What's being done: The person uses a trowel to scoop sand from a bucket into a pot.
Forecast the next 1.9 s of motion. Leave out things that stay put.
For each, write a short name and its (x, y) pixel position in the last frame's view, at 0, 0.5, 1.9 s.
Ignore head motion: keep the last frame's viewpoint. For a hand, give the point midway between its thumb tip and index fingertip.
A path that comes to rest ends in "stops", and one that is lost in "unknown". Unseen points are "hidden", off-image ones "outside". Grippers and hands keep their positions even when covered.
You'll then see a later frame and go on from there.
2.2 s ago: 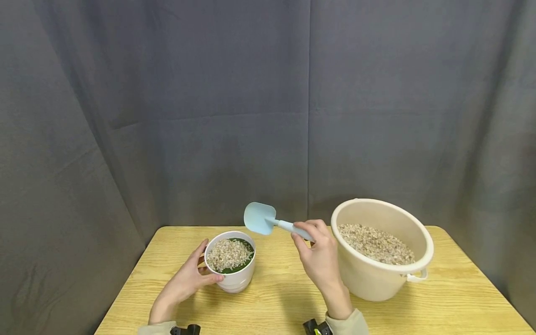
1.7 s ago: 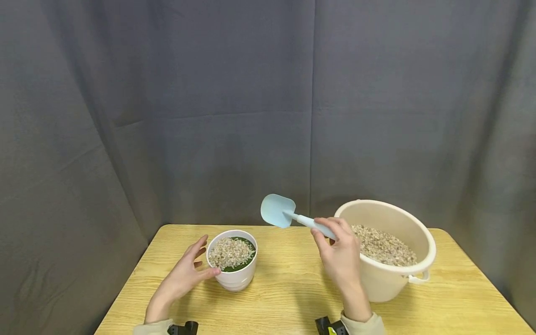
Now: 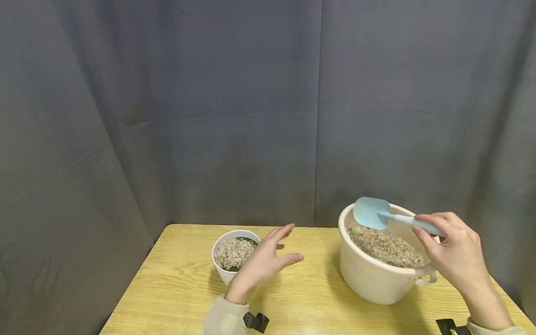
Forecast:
light blue trowel: (392, 217) (407, 224) (411, 242)
left hand: (298, 234) (327, 235) (349, 231)
right hand: (408, 221) (419, 225) (418, 233)

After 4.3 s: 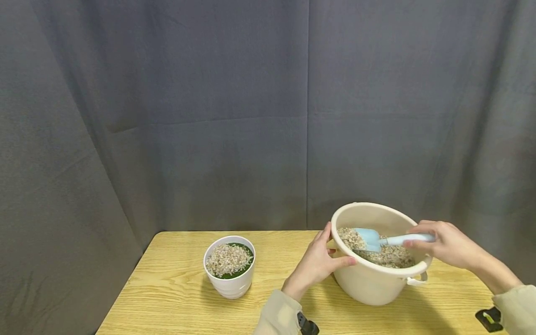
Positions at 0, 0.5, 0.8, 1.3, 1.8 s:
light blue trowel: (382, 242) (386, 237) (387, 235) (388, 232) (379, 229)
left hand: (341, 234) (340, 233) (339, 233) (336, 233) (316, 233)

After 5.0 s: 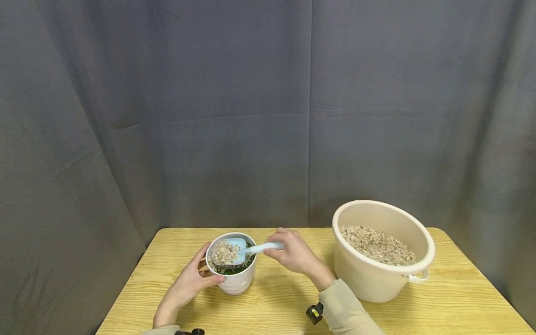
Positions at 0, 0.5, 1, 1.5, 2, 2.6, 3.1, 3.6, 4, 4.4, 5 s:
light blue trowel: (249, 250) (246, 250) (248, 250) (248, 251) (250, 252) (254, 250) (254, 249) (256, 244) (259, 239) stops
right hand: (266, 243) (264, 244) (266, 246) (266, 248) (269, 248) (273, 246) (273, 245) (276, 241) (279, 237) stops

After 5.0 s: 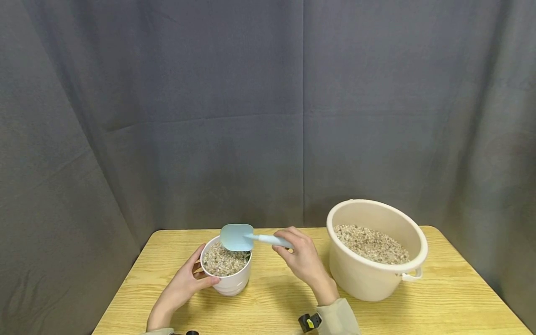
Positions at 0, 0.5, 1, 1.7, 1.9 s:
light blue trowel: (255, 237) (258, 235) (262, 233) (282, 224) (297, 216)
left hand: (217, 254) (217, 254) (217, 254) (216, 247) (220, 243)
right hand: (274, 237) (277, 237) (281, 235) (299, 226) (315, 219)

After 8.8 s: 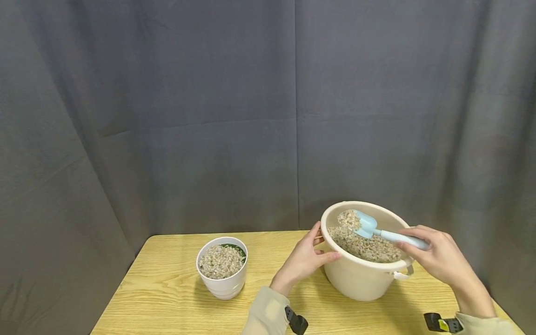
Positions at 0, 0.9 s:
left hand: (328, 231) (308, 230)

